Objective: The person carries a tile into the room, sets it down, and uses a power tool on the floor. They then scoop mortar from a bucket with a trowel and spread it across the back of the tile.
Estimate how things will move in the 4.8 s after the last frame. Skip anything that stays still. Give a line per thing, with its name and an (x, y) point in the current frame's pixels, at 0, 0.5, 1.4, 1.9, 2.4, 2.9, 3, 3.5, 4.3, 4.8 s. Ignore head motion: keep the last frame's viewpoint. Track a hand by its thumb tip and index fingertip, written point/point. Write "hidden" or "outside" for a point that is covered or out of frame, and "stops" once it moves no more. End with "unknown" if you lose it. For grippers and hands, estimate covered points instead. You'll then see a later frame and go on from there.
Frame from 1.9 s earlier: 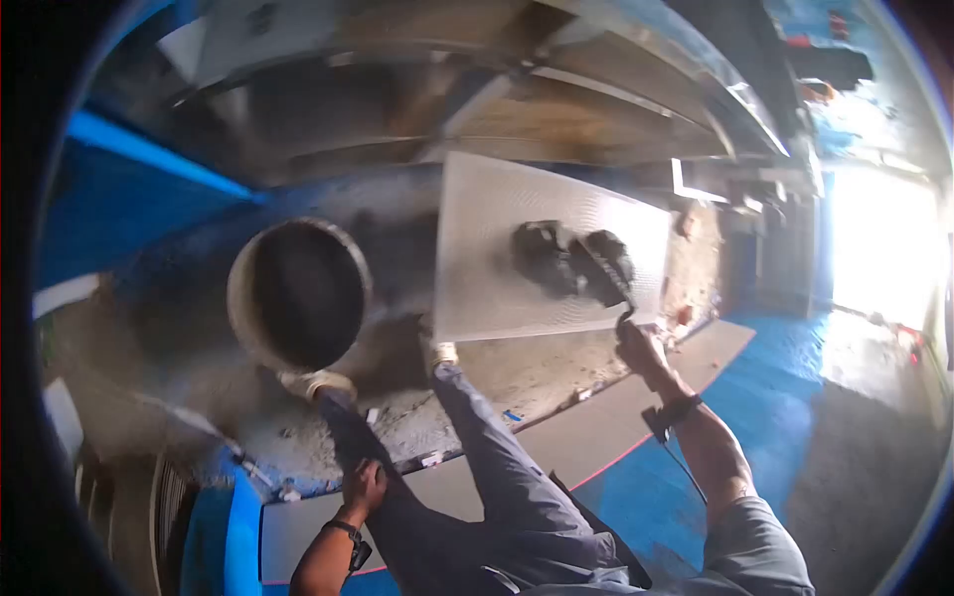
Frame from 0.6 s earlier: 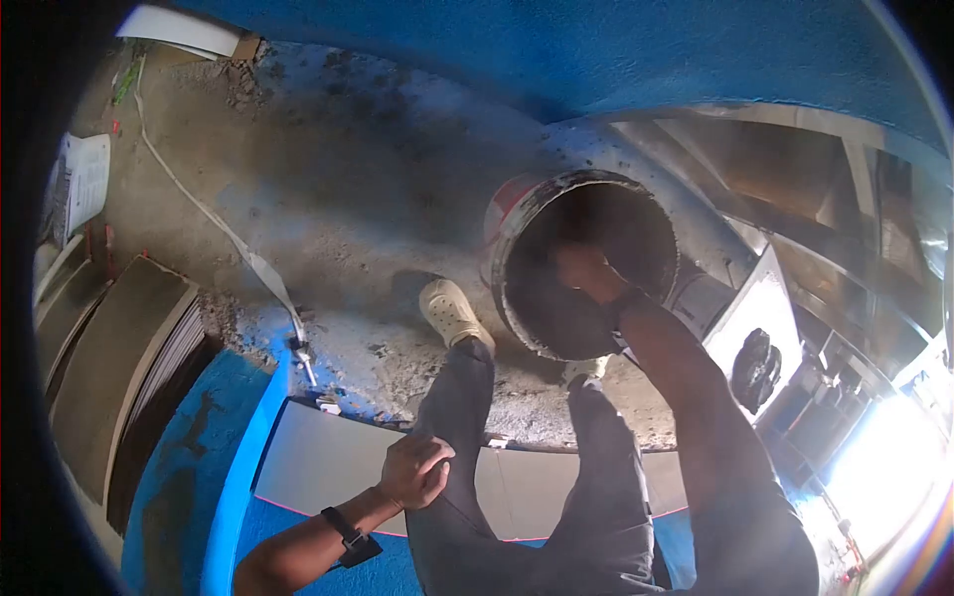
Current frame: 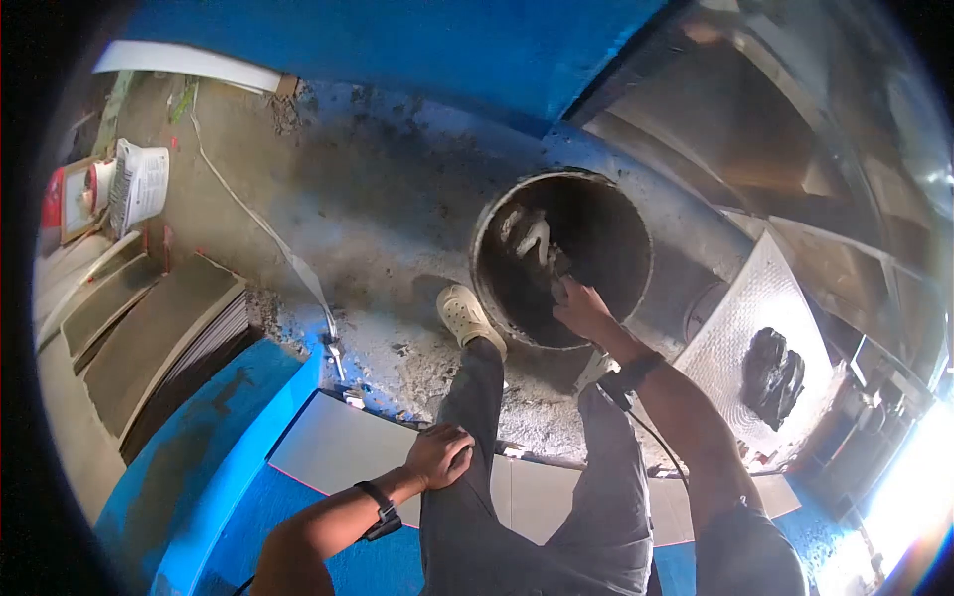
metal mortar trowel: (543, 256) (777, 430) hidden hidden (647, 371) (805, 449) (804, 450) (768, 406) (752, 408) (760, 426)
left hand: (468, 453)/(469, 445) (532, 473)/(530, 470) (427, 443)/(430, 436) (408, 427)/(413, 422) (496, 458)/(496, 448) unknown
right hand: (555, 305)/(558, 290) (777, 477)/(784, 458) (591, 262)/(591, 263) (551, 286)/(548, 281) (683, 442)/(685, 411) (780, 489)/(783, 487) (777, 487)/(783, 483) (757, 427)/(743, 433) (743, 430)/(733, 431) (748, 444)/(736, 443)

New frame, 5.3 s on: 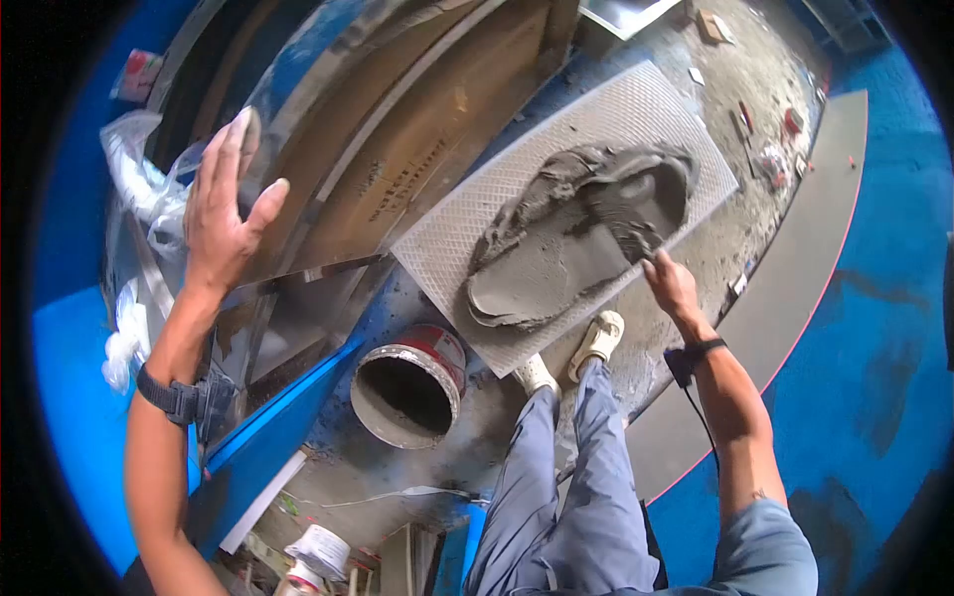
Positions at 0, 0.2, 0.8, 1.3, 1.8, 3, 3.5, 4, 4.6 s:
metal mortar trowel: (632, 232) (565, 223) (625, 174) (645, 181) (585, 228) (633, 276) (750, 219) (744, 166) (659, 291)
left hand: (279, 186)/(244, 114) (280, 187)/(246, 116) (274, 183)/(245, 116) (276, 175)/(240, 118) (269, 178)/(239, 119) (260, 173)/(249, 115) (248, 168)/(228, 121) (222, 195)/(195, 162) (234, 187)/(203, 155)
right hand: (646, 264)/(655, 265) (587, 255)/(585, 258) (646, 204)/(657, 198) (674, 201)/(683, 196) (628, 249)/(633, 242) (656, 306)/(660, 309) (750, 249)/(752, 255) (761, 189)/(763, 199) (692, 316)/(695, 309)

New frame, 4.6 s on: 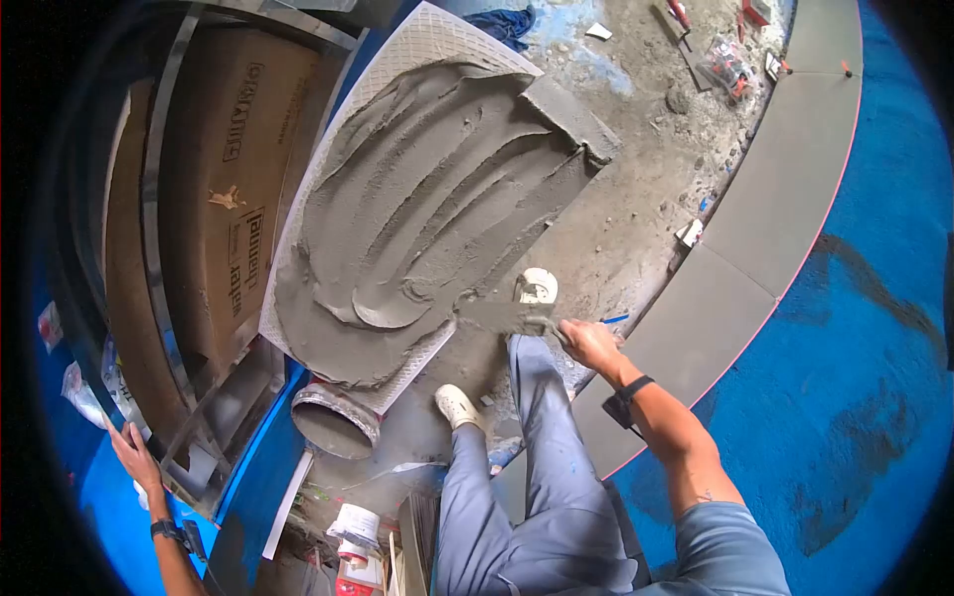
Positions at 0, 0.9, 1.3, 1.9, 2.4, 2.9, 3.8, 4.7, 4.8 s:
metal mortar trowel: (514, 317) (466, 355) (453, 371) (439, 398) (397, 404) (357, 383) (326, 392) (403, 333) (355, 350)
left hand: (128, 426)/(108, 416) (131, 435)/(104, 411) (132, 434)/(105, 412) (131, 429)/(106, 409) (141, 445)/(107, 421) (140, 444)/(105, 422) (137, 442)/(104, 420) (132, 429)/(105, 414) (133, 433)/(105, 414)
right hand: (566, 343)/(570, 333) (510, 390)/(515, 379) (506, 404)/(509, 396) (487, 417)/(489, 408) (440, 425)/(443, 418) (399, 416)/(404, 404) (354, 425)/(359, 416) (423, 369)/(427, 377) (374, 378)/(377, 388)

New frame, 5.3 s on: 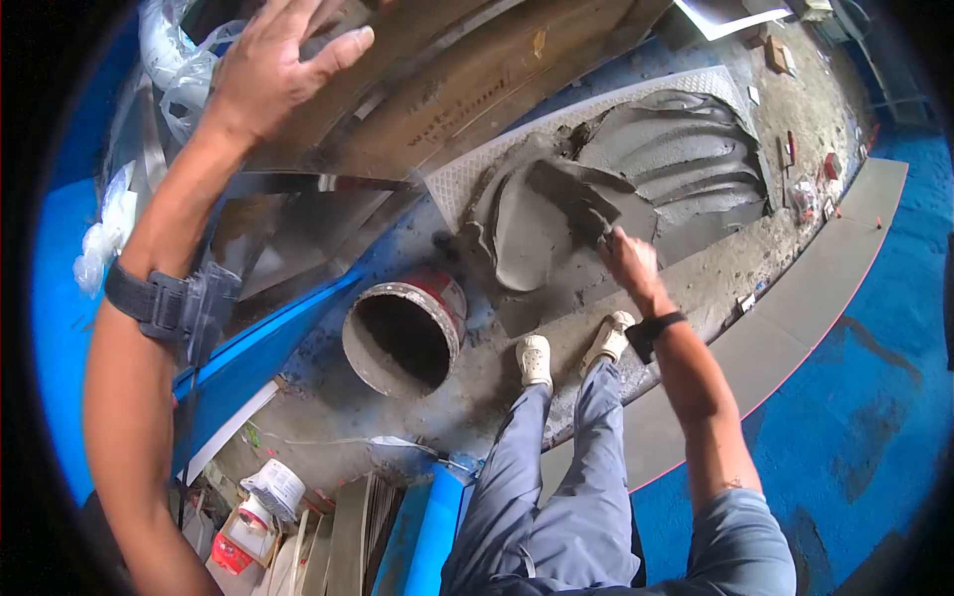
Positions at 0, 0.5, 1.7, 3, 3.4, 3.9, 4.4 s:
metal mortar trowel: (581, 204) (486, 230) (524, 218) (561, 270) (613, 201) (646, 228) (585, 153)
left hand: (370, 39)/outside (359, 38)/outside (321, 85)/(258, 27) (505, 344)/(530, 344) (200, 378)/(183, 344) (170, 191)/(149, 145) (202, 233)/(170, 173)
right hand: (603, 246)/(616, 244) (504, 264)/(503, 277) (571, 245)/(583, 234) (611, 275)/(615, 259) (652, 233)/(661, 221) (685, 261)/(693, 254) (613, 174)/(620, 191)

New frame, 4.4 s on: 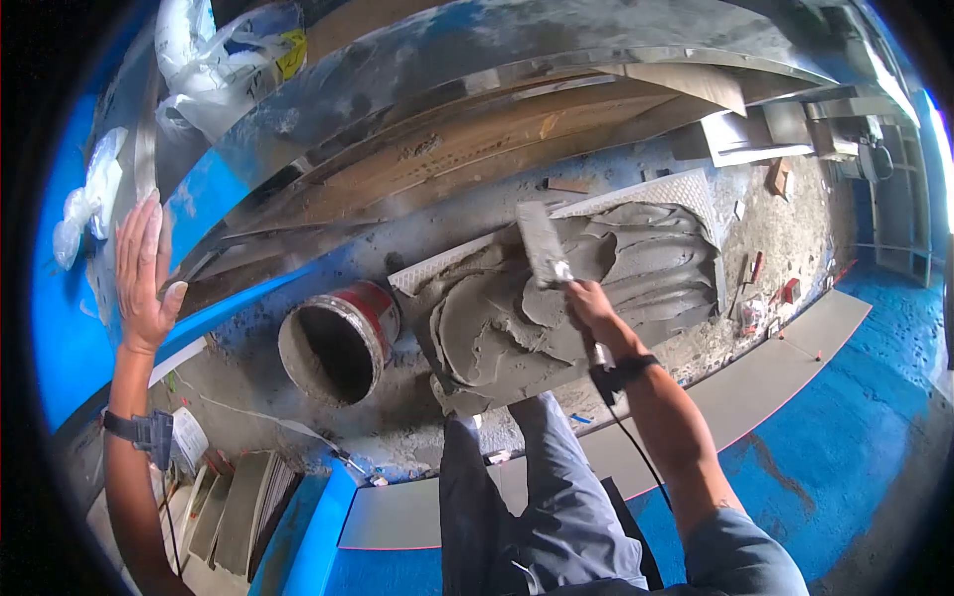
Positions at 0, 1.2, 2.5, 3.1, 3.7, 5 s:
metal mortar trowel: (546, 253) (503, 282) (419, 342) (440, 341) (454, 319) (381, 301)
left hand: (182, 282)/(157, 204) (180, 294)/(155, 219) (184, 299)/(154, 221) (183, 293)/(155, 227) stops
right hand: (564, 281)/(565, 298) (524, 319)/(513, 324) (434, 390)/(451, 387) (461, 385)/(477, 379) (471, 355)/(469, 369) (379, 324)/(392, 335)

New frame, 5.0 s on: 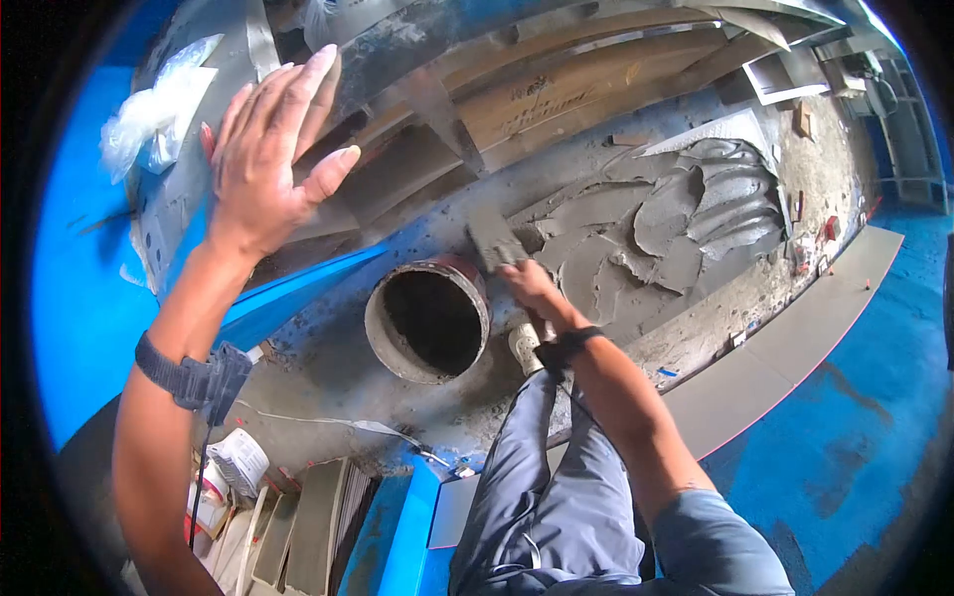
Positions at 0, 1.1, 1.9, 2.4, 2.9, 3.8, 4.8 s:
metal mortar trowel: (499, 244) (539, 312) (643, 309) (613, 356) (669, 333) (638, 371) (599, 374)
left hand: (352, 153)/(334, 57) (353, 147)/(343, 57) (352, 140)/(342, 54) (349, 136)/(339, 53) (343, 134)/(332, 55) stops
right hand: (501, 267)/(512, 281) (548, 363)/(565, 359) (642, 351)/(653, 351) (623, 393)/(621, 401) (673, 367)/(669, 380) (651, 402)/(644, 407) (634, 413)/(639, 407)

